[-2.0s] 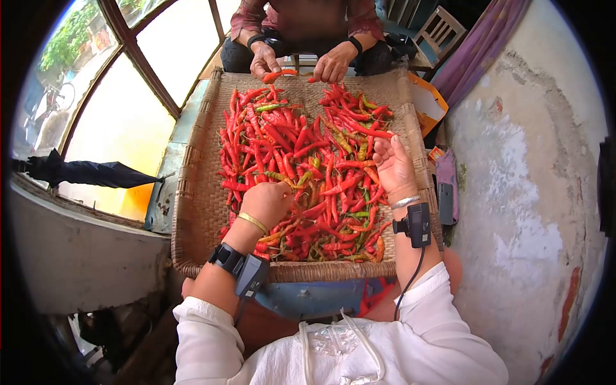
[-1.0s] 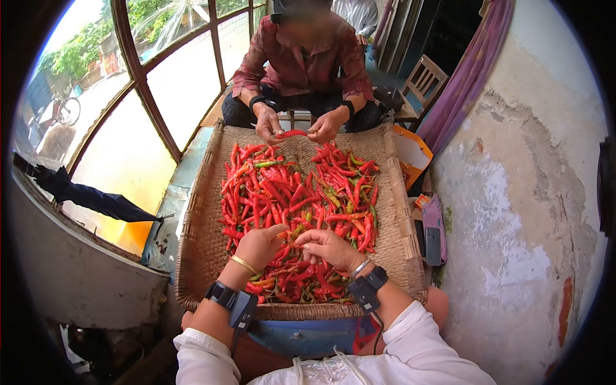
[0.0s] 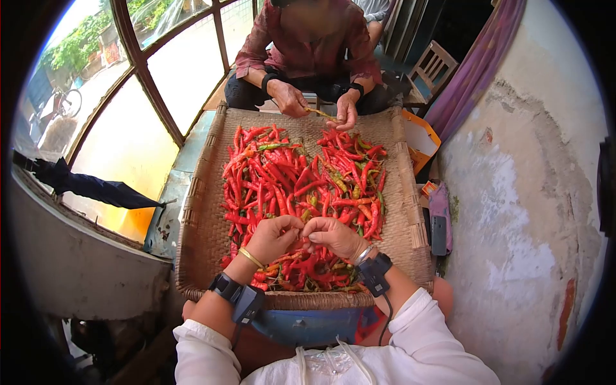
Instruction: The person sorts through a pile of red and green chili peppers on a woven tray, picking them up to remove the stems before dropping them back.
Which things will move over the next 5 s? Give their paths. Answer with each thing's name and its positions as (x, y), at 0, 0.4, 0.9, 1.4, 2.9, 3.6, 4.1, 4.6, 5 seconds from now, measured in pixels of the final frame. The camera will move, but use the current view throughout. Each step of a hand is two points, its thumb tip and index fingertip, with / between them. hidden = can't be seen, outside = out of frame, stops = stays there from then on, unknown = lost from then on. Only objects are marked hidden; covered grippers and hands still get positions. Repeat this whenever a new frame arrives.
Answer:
thin orange-red chili pepper: (302, 234) (332, 178) hidden hidden hidden hidden hidden hidden hidden
red chili pepper: hidden hidden hidden hidden hidden (287, 245) (300, 228) (321, 220) hidden
left hand: (297, 231)/(302, 228) (287, 218)/(284, 199) (298, 237)/(304, 224) (273, 227)/(273, 214) (276, 235)/(268, 222) (271, 240)/(270, 240) (293, 230)/(292, 222) (291, 239)/(291, 233) (274, 245)/(273, 240)
right hand: (311, 235)/(305, 235) (356, 183)/(352, 176) (318, 216)/(313, 218) (303, 233)/(300, 213) (344, 190)/(339, 190) (293, 254)/(297, 246) (304, 221)/(299, 229) (333, 201)/(332, 207) (299, 237)/(297, 231)

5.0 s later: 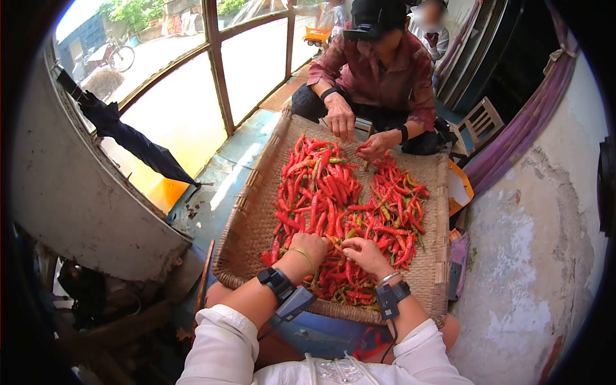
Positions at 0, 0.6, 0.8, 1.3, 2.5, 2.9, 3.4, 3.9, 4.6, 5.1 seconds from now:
orange chili pepper: hidden hidden hidden (333, 249) (357, 247) (355, 245) (362, 245) hidden hidden hidden
red chili pepper: hidden hidden hidden hidden hidden hidden hidden hidden (350, 247) (402, 213)
left hand: (319, 251)/(318, 248) (320, 248)/(318, 248) (322, 250)/(319, 248) (320, 251)/(318, 248) (350, 261)/(356, 245) (354, 259)/(346, 255) (344, 262)/(340, 259) (348, 251)/(341, 251) (344, 235)/(344, 232) (337, 233)/(327, 229)
right hand: (344, 250)/(342, 244) (334, 266)/(334, 256) (334, 266)/(335, 257) (334, 260)/(338, 254) (365, 238)/(365, 234) (358, 239)/(354, 232) (371, 234)/(370, 228) (385, 226)/(379, 223) (357, 251)/(353, 246) (413, 218)/(404, 214)

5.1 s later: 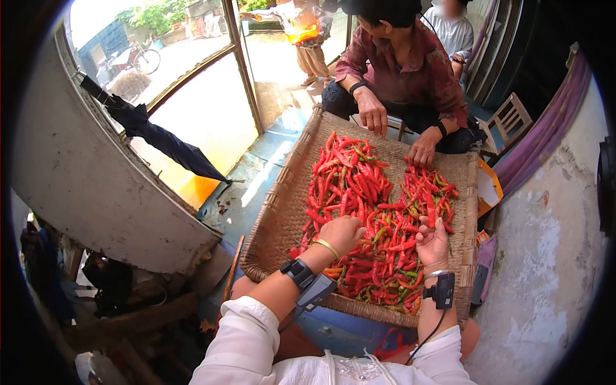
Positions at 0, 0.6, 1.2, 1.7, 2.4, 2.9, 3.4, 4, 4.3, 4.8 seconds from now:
red chili pepper: hidden hidden (366, 252) (369, 252) (369, 252) (379, 243) (395, 232) hidden hidden hidden
left hand: (365, 232)/(356, 228) (344, 248)/(343, 241) (353, 261)/(357, 250) (363, 264)/(359, 252) (362, 262)/(359, 252) (375, 250)/(375, 240) (378, 248)/(374, 244) (351, 252)/(347, 238) (348, 250)/(344, 239) (356, 251)/(351, 246)
right hand: (441, 218)/(432, 214) (363, 270)/(364, 259) (371, 254)/(366, 253) (373, 252)/(367, 251) (372, 253)/(366, 252) (383, 244)/(377, 242) (417, 227)/(414, 221) (399, 231)/(395, 226) (384, 240)/(380, 236) (370, 264)/(371, 255)

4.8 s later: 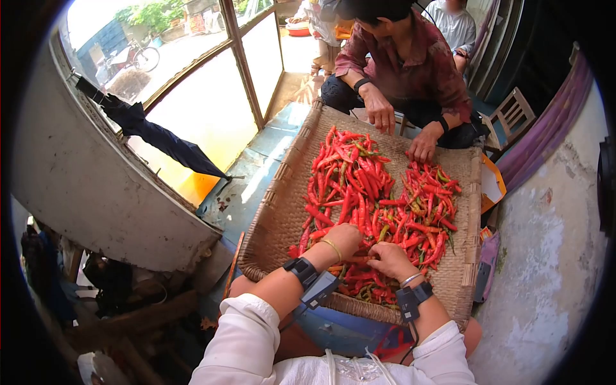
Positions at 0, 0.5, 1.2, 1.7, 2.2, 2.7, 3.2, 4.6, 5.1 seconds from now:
slender chili pepper: (362, 259) (373, 248) (429, 209) hidden hidden hidden hidden hidden hidden
red chili pepper: hidden hidden hidden (378, 243) (396, 239) hidden hidden hidden hidden
plump red chili pepper: hidden hidden hidden hidden hidden hidden hidden (366, 248) (396, 237)
left hand: (357, 248)/(351, 244) (367, 242)/(365, 238) (377, 246)/(382, 226) (378, 256)/(384, 222) (379, 244)/(377, 235) (350, 227)/(346, 214) (350, 239)/(346, 235) (354, 242)/(351, 237) (379, 247)/(378, 236)
right hand: (370, 262)/(372, 253) (378, 249)/(379, 248) (432, 217)/(428, 211) (376, 241)/(372, 247) (413, 225)/(409, 229) (437, 221)/(431, 219) (367, 251)/(367, 242) (373, 245)/(369, 246) (403, 227)/(397, 230)

